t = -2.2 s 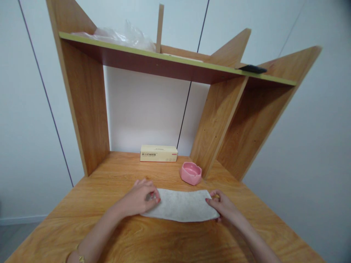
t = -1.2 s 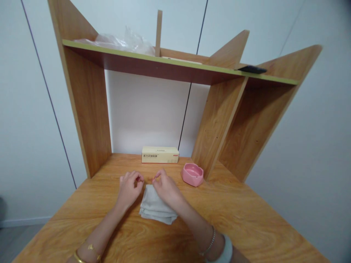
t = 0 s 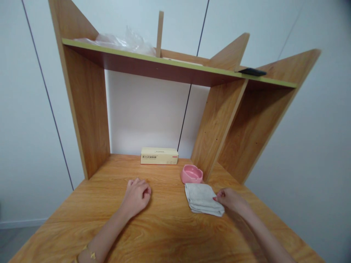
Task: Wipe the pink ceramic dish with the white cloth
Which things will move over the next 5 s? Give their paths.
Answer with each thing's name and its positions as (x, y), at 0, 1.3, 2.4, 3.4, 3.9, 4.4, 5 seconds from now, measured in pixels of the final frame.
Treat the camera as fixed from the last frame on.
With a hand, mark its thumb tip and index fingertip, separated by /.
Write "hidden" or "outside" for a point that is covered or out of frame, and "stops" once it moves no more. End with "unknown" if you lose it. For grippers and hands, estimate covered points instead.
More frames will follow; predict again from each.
left hand: (146, 194)/(149, 197) (150, 202)/(161, 190) (149, 201)/(157, 191) (148, 201)/(157, 192) (148, 201)/(158, 192) (149, 205)/(159, 194) (149, 204)/(158, 193)
right hand: (216, 199)/(221, 203) (159, 202)/(157, 188) (158, 204)/(157, 190) (158, 204)/(157, 191) (158, 205)/(156, 191) (158, 205)/(156, 192) (160, 205)/(157, 189)

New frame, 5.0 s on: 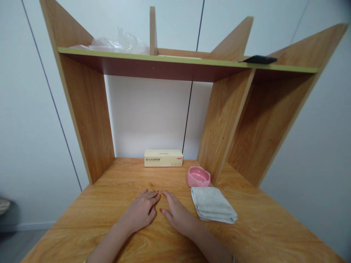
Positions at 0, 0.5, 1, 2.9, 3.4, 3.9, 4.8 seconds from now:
white cloth: (213, 204) (213, 204) (213, 204) (208, 195) (168, 203) (117, 212) (117, 212)
pink ceramic dish: (199, 177) (199, 177) (198, 177) (126, 180) stops
left hand: (152, 210)/(162, 198) (151, 209)/(161, 197) (155, 205)/(160, 201) (180, 242)/(180, 248) unknown
right hand: (163, 211)/(161, 193) (162, 210)/(160, 195) (205, 171)/(209, 171) (195, 205)/(187, 194) unknown

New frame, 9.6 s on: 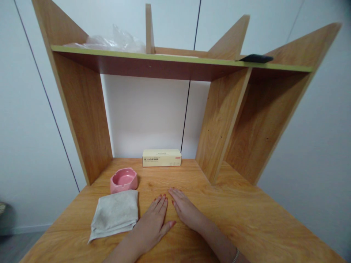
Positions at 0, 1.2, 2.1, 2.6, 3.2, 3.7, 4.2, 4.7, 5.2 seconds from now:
white cloth: (115, 213) (115, 213) (115, 213) (115, 213) (115, 213) (138, 209) (173, 188) (198, 167) (186, 197)
pink ceramic dish: (124, 180) (124, 180) (124, 180) (124, 180) (124, 180) (124, 180) (122, 183) (132, 182) (152, 194)
right hand: (174, 203)/(168, 193) (174, 203)/(168, 192) (174, 203)/(168, 192) (174, 203)/(168, 192) (152, 211)/(150, 197) (164, 196)/(161, 196) (182, 193)/(182, 190) (205, 145)/(205, 147) (165, 182)/(163, 183)

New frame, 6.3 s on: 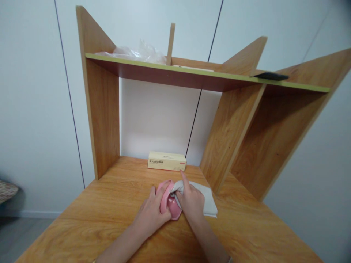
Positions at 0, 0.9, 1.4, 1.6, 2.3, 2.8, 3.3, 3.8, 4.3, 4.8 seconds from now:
pink ceramic dish: (169, 200) (167, 198) (168, 200) (168, 191) (169, 194) (167, 202) (165, 202) (166, 202) (165, 203) (165, 197)
left hand: (167, 211)/(170, 183) (164, 206)/(159, 182) (166, 205)/(158, 181) (167, 202)/(156, 178) (168, 203)/(158, 177) (166, 208)/(164, 182) (161, 209)/(164, 182) (161, 212)/(166, 183) (158, 211)/(168, 185) (160, 204)/(163, 181)
right hand: (178, 191)/(182, 176) (178, 192)/(185, 177) (179, 194)/(183, 177) (180, 191)/(184, 179) (180, 194)/(183, 179) (179, 198)/(182, 178) (176, 198)/(181, 178) (177, 199)/(181, 178) (175, 198)/(180, 178) (178, 195)/(185, 178)

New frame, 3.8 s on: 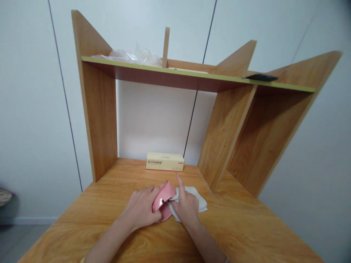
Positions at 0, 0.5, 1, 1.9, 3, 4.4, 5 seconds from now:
white cloth: (195, 197) (194, 197) (194, 198) (195, 198) (192, 191) (177, 203) (171, 216)
pink ceramic dish: (164, 201) (163, 201) (164, 196) (165, 199) (164, 198) (152, 187) (147, 183)
left hand: (160, 212)/(164, 183) (156, 211)/(166, 184) (159, 204)/(161, 180) (159, 205)/(164, 182) (159, 201)/(162, 179) (148, 187)/(146, 180) (143, 183)/(142, 182)
right hand: (175, 199)/(179, 178) (173, 197)/(178, 177) (177, 195)/(183, 177) (176, 193)/(179, 175) (174, 192)/(175, 175) (172, 195)/(174, 179) (167, 207)/(167, 205)

